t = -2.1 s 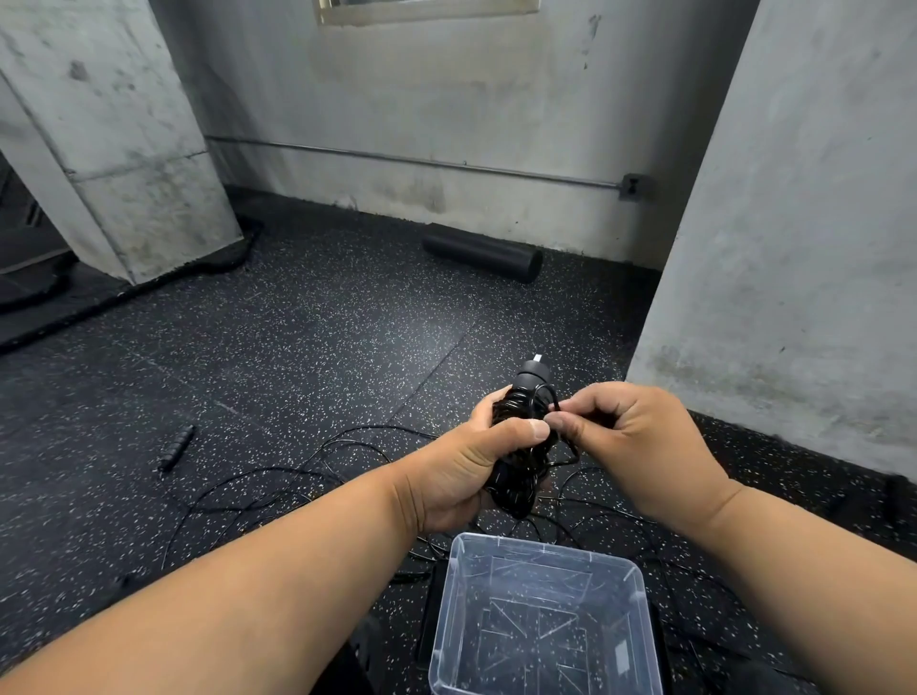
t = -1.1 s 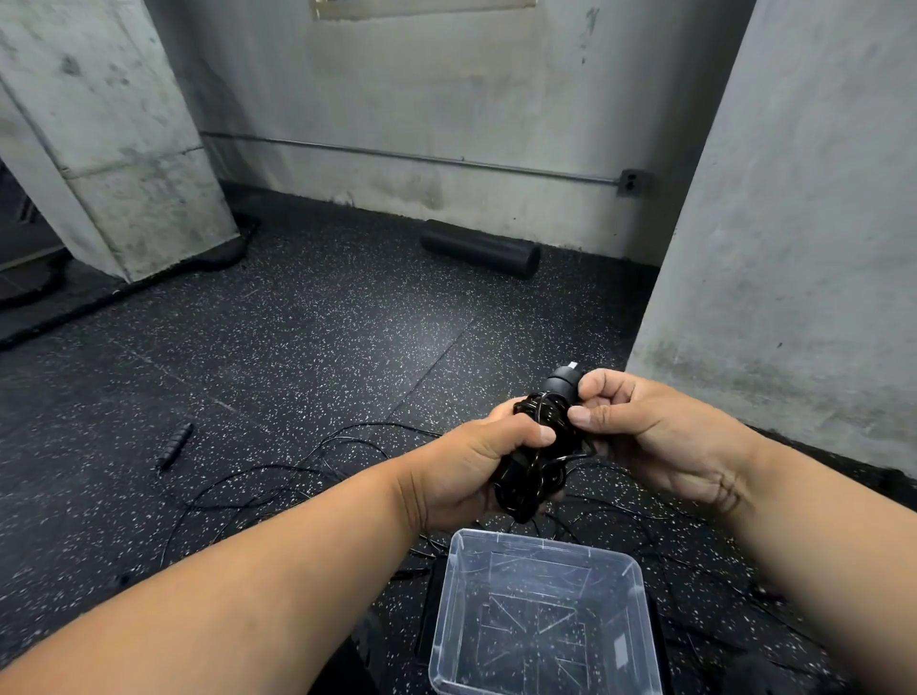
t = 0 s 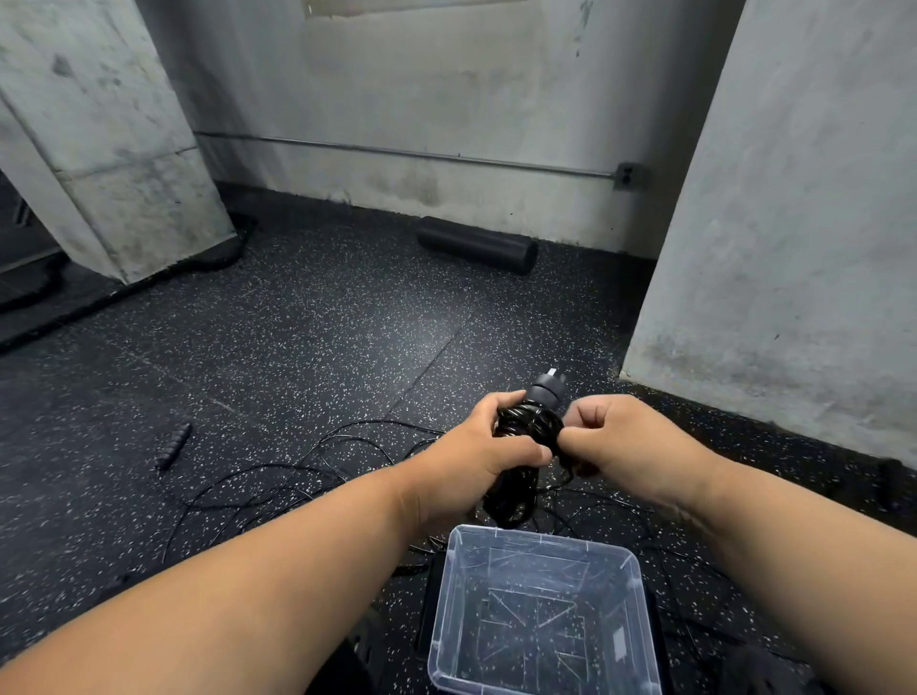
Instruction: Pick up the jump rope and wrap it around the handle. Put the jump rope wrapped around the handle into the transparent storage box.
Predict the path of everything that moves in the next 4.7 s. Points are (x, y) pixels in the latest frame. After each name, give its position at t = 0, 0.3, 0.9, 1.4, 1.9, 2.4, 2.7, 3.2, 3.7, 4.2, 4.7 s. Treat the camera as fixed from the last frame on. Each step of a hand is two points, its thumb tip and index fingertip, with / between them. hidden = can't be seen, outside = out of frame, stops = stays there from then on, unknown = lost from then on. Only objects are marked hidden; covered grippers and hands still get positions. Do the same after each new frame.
black jump rope: (524, 450) (531, 441) (519, 433) (521, 440) (514, 431) (516, 440) (525, 435) (509, 442) (518, 477) (511, 584) (505, 593)
left hand: (547, 449)/(531, 395) (547, 402)/(541, 404) (529, 381)/(544, 402) (541, 384)/(571, 410) (537, 410)/(553, 414) (546, 402)/(532, 412) (548, 404)/(538, 411) (524, 410)/(553, 437) (502, 440)/(473, 422) (472, 470)/(443, 450) (466, 476)/(442, 462)
right hand: (557, 442)/(566, 452) (554, 413)/(563, 421) (554, 409)/(556, 410) (549, 412)/(559, 413) (553, 402)/(541, 405) (551, 412)/(556, 395) (587, 380)/(582, 374) (546, 390)/(534, 410) (525, 424)/(513, 431) (530, 573)/(531, 583) (536, 581)/(527, 582)

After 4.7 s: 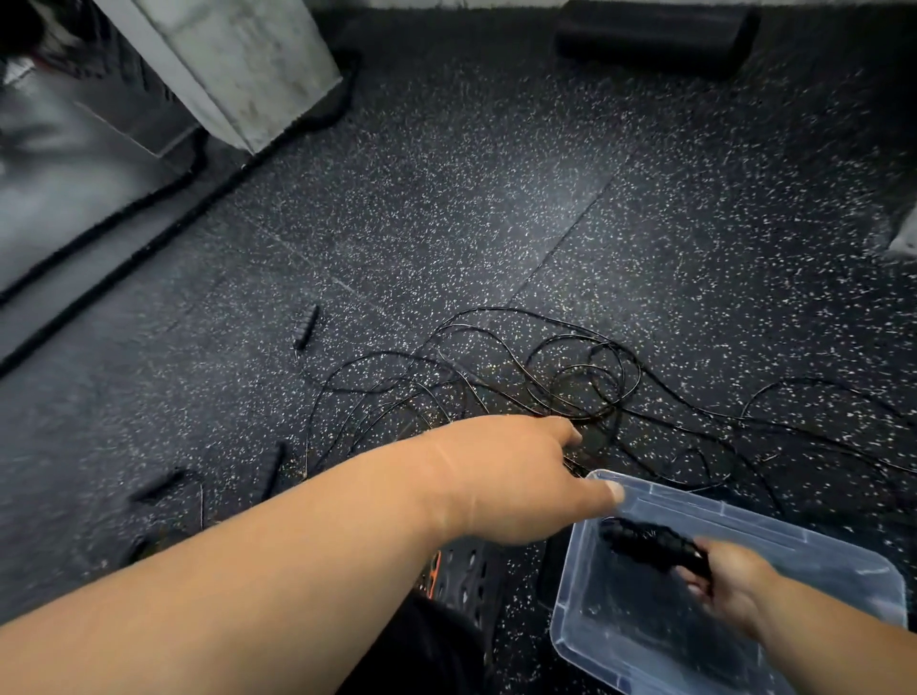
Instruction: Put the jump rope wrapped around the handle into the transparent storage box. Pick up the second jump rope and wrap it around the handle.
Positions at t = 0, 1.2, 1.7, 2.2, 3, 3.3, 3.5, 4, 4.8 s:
black jump rope: (659, 416) (659, 416) (652, 420) (845, 505) hidden hidden hidden hidden (864, 419)
left hand: (629, 483)/(583, 428) (638, 444)/(599, 400) (647, 452)/(614, 403) (684, 473)/(629, 351) (911, 349)/(907, 452) (861, 215)/(884, 329) (769, 133)/(839, 232) outside (581, 120)/(671, 163)
right hand: (702, 547)/(686, 545) (687, 461)/(675, 474) (669, 442)/(634, 442) (688, 360)/(644, 387) unknown

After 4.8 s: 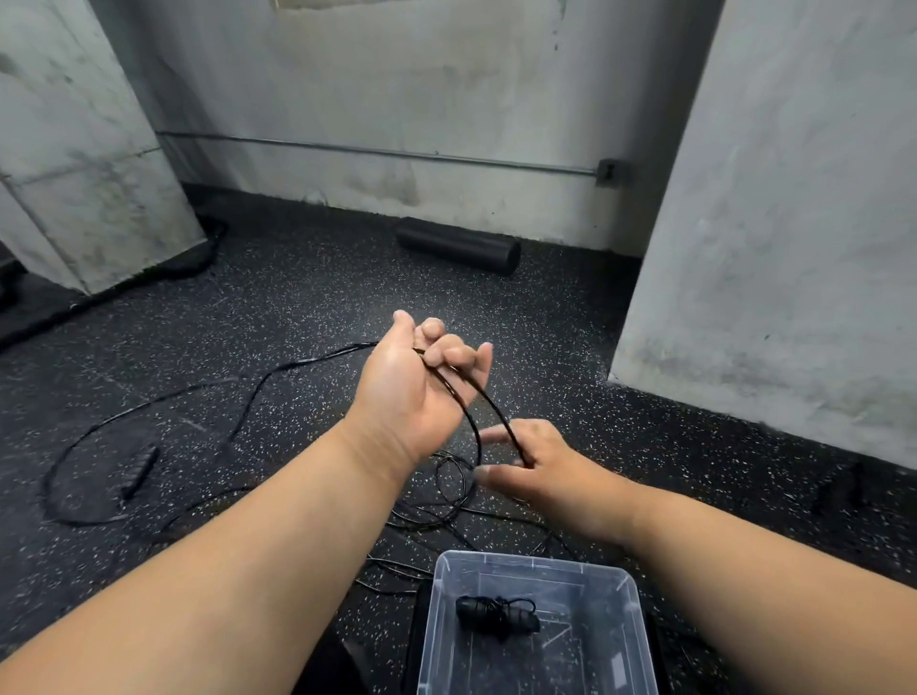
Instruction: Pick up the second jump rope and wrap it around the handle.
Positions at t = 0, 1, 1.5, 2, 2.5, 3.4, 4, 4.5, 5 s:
black jump rope: (451, 394) (505, 457) (496, 463) (515, 449) (500, 500) (587, 555) (539, 440) (520, 441) (521, 445)
left hand: (399, 313)/(432, 334) (485, 338)/(498, 389) (463, 310)/(501, 331) (523, 510)/(510, 552) (443, 294)/(484, 335) (583, 570)/(569, 558) (543, 401)/(548, 412) (538, 413)/(557, 420) (535, 412)/(556, 427)
right hand: (468, 480)/(470, 436) (552, 363)/(519, 369) (453, 521)/(433, 520) (539, 339)/(522, 385) (462, 507)/(451, 517) (605, 291)/(563, 360) (526, 470)/(523, 480) (515, 466)/(504, 470) (509, 465)/(500, 477)

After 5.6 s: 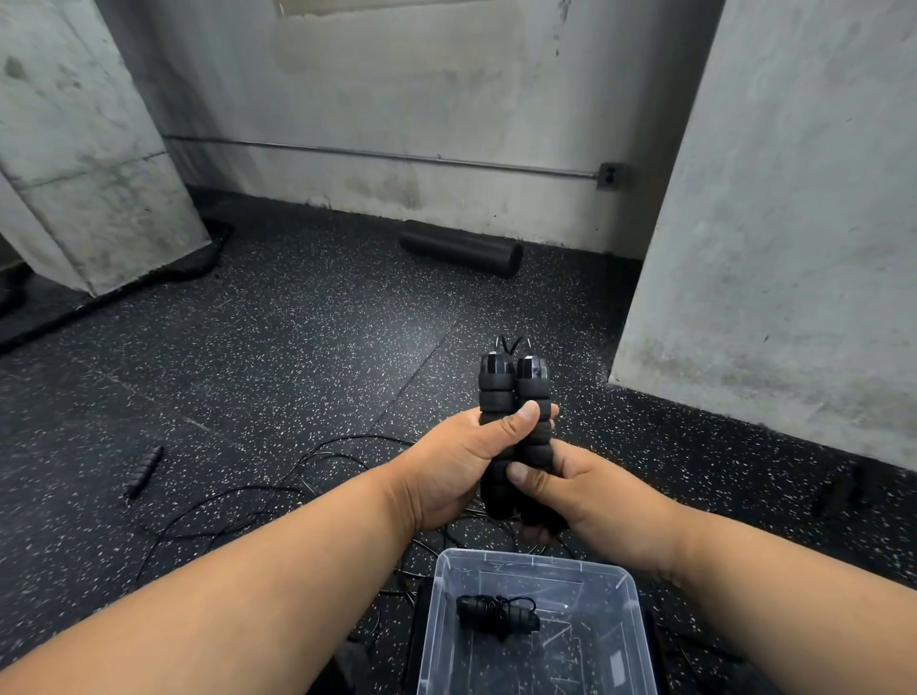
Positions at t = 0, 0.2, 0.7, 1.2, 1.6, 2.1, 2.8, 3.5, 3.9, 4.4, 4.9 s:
black jump rope: (516, 430) (518, 431) (523, 437) (532, 482) (495, 384) (466, 367) (486, 425) (570, 497) (552, 469) (544, 520) (559, 499)
left hand: (531, 407)/(551, 416) (534, 410)/(550, 418) (543, 425)/(552, 436) (541, 539)/(529, 478) (534, 407)/(526, 408) (492, 409)/(507, 395) (463, 473)/(467, 432) (533, 507)/(541, 474) (543, 534)/(527, 451) (518, 566)/(518, 498) (544, 546)/(532, 476)
right hand: (507, 466)/(497, 469) (509, 459)/(498, 472) (496, 485)/(497, 490) (573, 477)/(569, 478) (527, 456)/(551, 355) (517, 446)/(563, 454) (555, 429)/(597, 433) (549, 454)/(565, 457) (535, 417)/(545, 422) (532, 451)/(542, 437) (528, 413)/(544, 410)

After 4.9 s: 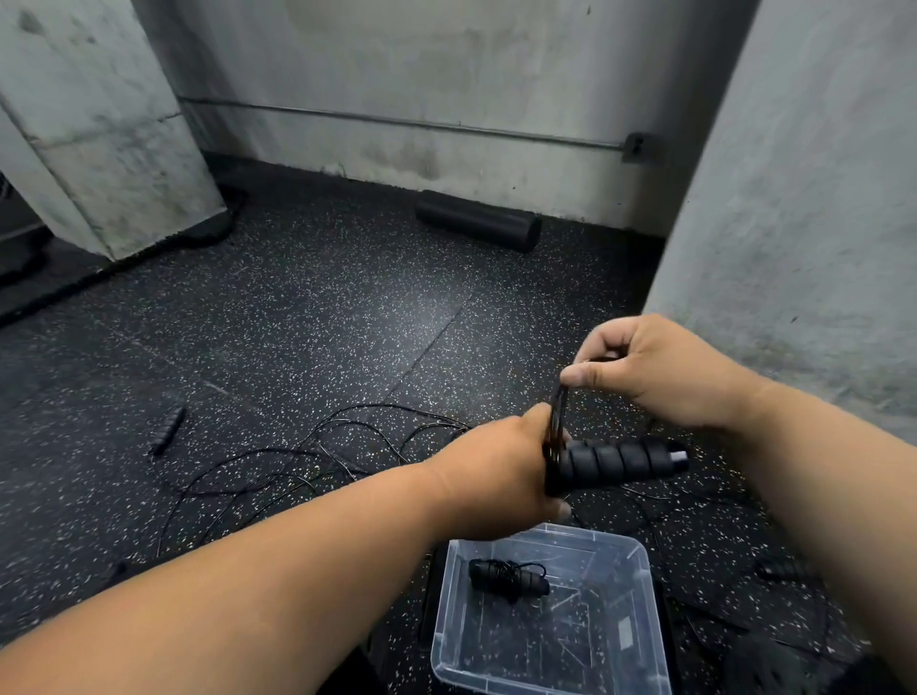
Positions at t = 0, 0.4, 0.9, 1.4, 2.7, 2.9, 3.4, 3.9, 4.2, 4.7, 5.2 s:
black jump rope: (587, 464) (561, 416) (574, 495) (557, 439) (511, 438) (508, 421) (565, 460) (580, 455) (533, 387) (511, 437) (563, 483)
left hand: (569, 510)/(559, 442) (555, 479)/(572, 393) (538, 507)/(545, 482) (535, 479)/(560, 425) (497, 490)/(492, 482) (509, 473)/(498, 466) (538, 485)/(537, 454) (565, 485)/(547, 432) (536, 435)/(533, 385) (494, 464)/(519, 427) (528, 487)/(568, 443)
right hand: (562, 377)/(576, 376) (553, 428)/(565, 458) (531, 464)/(547, 444) (578, 382)/(589, 402) (514, 499)/(527, 473) (522, 440)/(539, 436) (564, 363)/(583, 371) (551, 403)/(571, 423) (546, 415)/(540, 449) (520, 461)/(546, 446) (560, 406)/(608, 425)

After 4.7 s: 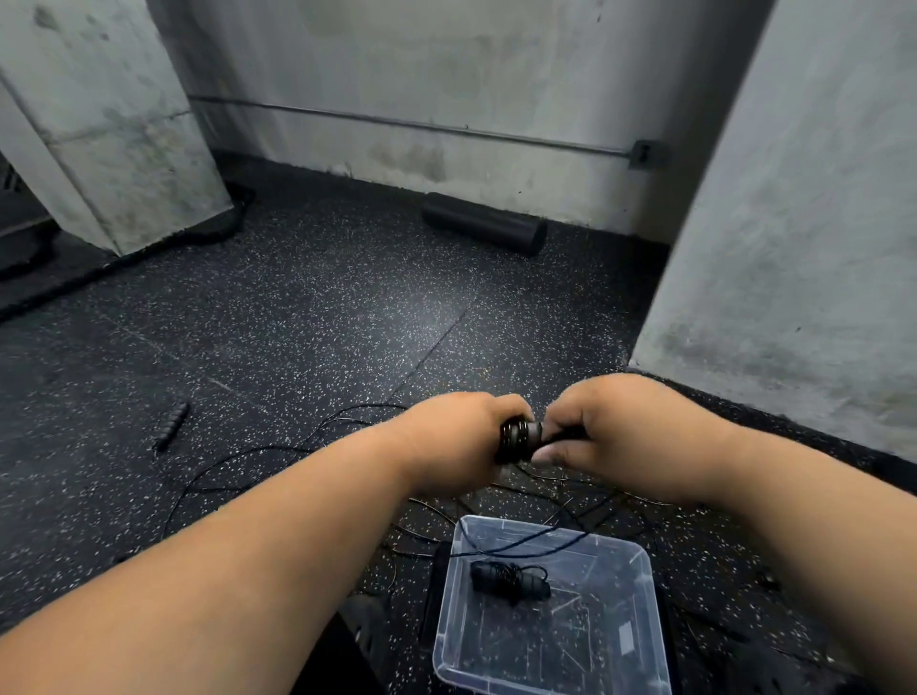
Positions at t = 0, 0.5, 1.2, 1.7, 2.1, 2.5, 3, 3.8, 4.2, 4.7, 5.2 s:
black jump rope: (521, 438) (574, 484) (495, 377) (555, 470) (541, 385) (509, 397) (578, 479) (536, 394) (563, 427) (551, 395) (554, 394)
left hand: (504, 465)/(529, 429) (539, 488)/(579, 446) (500, 416)/(505, 367) (518, 494)/(547, 449) (556, 438)/(546, 372) (499, 427)/(508, 379) (550, 526)/(586, 442) (545, 450)/(551, 417) (560, 487)/(583, 464) (563, 437)/(565, 426) (560, 437)/(568, 412)
right hand: (532, 462)/(557, 448) (574, 408)/(619, 429) (531, 425)/(556, 456) (552, 445)/(583, 436) (570, 399)/(595, 439) (543, 428)/(584, 438) (580, 437)/(604, 448) (585, 388)/(564, 355) (599, 414)/(599, 431) (590, 362)/(548, 409) (631, 337)/(605, 420)

